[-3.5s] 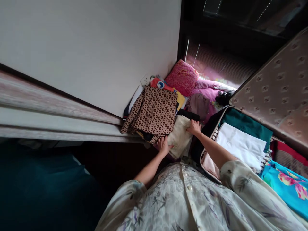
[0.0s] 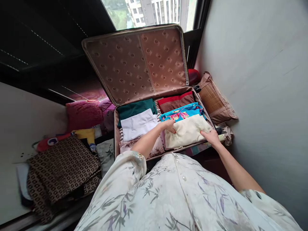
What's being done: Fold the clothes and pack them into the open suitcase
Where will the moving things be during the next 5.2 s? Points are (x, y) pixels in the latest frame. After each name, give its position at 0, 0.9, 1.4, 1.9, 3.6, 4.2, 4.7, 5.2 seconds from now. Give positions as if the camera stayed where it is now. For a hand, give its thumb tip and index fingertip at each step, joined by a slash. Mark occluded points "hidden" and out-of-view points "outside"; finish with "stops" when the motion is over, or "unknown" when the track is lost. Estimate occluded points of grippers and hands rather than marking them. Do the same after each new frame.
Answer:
cream and pink folded clothes bundle: (188, 131) (187, 133) (184, 131) (185, 132) (180, 133) stops
off-white leaf-print garment: (106, 156) (106, 156) (106, 156) (106, 156) (116, 160) (104, 171) (120, 138) (173, 102)
left hand: (177, 121)/(174, 119) (174, 140)/(175, 139) (178, 146)/(181, 133) (178, 143)/(182, 129) (107, 177)/(105, 178) (99, 179)/(99, 178) (104, 147)/(105, 147) (156, 104)/(154, 101)
right hand: (200, 132)/(203, 129) (199, 126)/(195, 125) (195, 139)/(188, 130) (193, 136)/(185, 125) unknown

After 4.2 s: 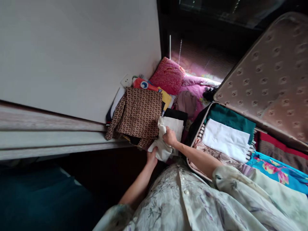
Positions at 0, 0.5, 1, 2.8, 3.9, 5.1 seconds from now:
off-white leaf-print garment: (162, 142) (216, 143) (280, 150) (288, 153) stops
plain white garment: (174, 127) (174, 127) (174, 127) (169, 136) (168, 137) (292, 168)
left hand: (156, 146)/(155, 144) (201, 141)/(194, 136) (262, 136)/(263, 133) (174, 148)/(170, 141) (161, 144)/(161, 142) (300, 191)/(288, 177)
right hand: (164, 135)/(162, 131) (235, 143)/(234, 138) (296, 161)/(298, 161) (180, 145)/(180, 138) (166, 136)/(168, 137) outside/(303, 175)

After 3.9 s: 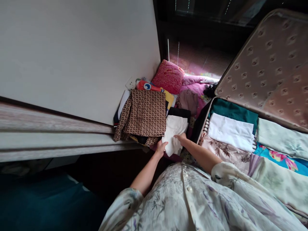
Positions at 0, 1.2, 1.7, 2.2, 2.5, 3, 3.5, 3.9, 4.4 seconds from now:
plain white garment: (174, 134) (298, 152) (278, 153) (284, 156) stops
white garment with blue trim: hidden (179, 134) (179, 134) (179, 134) (179, 134) (178, 134) (179, 136) (185, 140) (271, 137)
left hand: (169, 141)/(168, 139) outside/(297, 160) (269, 179)/(265, 176) (182, 144)/(181, 140) (174, 144)/(166, 139) (174, 138)/(171, 134) (178, 136)/(175, 134) (177, 136)/(176, 132) (264, 143)/(257, 131)
right hand: (173, 133)/(175, 134) outside (279, 159)/(292, 151) (255, 158)/(259, 150) (254, 156)/(256, 149) (223, 147)/(221, 137) (210, 147)/(207, 138) (212, 152)/(205, 140) (280, 155)/(266, 145)

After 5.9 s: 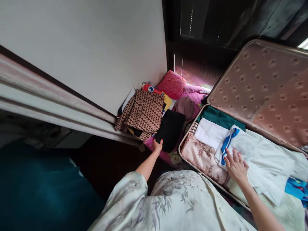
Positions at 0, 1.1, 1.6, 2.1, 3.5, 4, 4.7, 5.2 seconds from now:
black folded garment: (170, 130) (166, 136) (213, 134) hidden (213, 125) stops
lilac garment: (187, 107) (187, 107) (187, 107) (187, 107) (187, 105) (194, 116) (219, 153) (233, 167)
left hand: (161, 140)/(157, 137) (159, 137)/(163, 133) (201, 142)/(200, 134) unknown
right hand: (226, 157)/(226, 149) (225, 156)/(225, 149) (224, 156)/(224, 149) (225, 156)/(225, 149) (204, 133)/(206, 126) (205, 131)/(207, 125) (245, 151)/(241, 137) (254, 176)/(244, 147)

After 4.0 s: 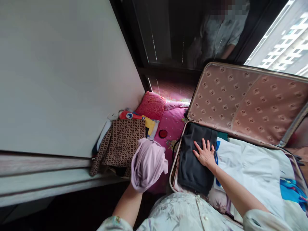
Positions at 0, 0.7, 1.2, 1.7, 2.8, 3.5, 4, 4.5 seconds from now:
lilac garment: (180, 137) (221, 208) outside hidden hidden hidden outside outside
right hand: (195, 150)/(195, 142) (235, 186)/(227, 170) (254, 218)/(233, 183) outside unknown

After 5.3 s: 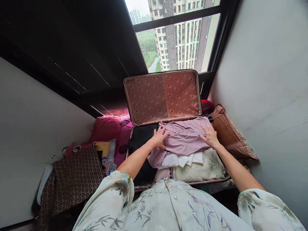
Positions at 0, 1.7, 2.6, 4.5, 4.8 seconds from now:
lilac garment: (182, 137) (150, 152) stops
brown patterned garment: (75, 180) (75, 180) hidden (181, 148) (191, 148)
left hand: (166, 151)/(170, 131) (66, 193)/(47, 198) unknown
right hand: (200, 134)/(201, 124) (164, 162)/(164, 150) (166, 160)/(169, 151) unknown

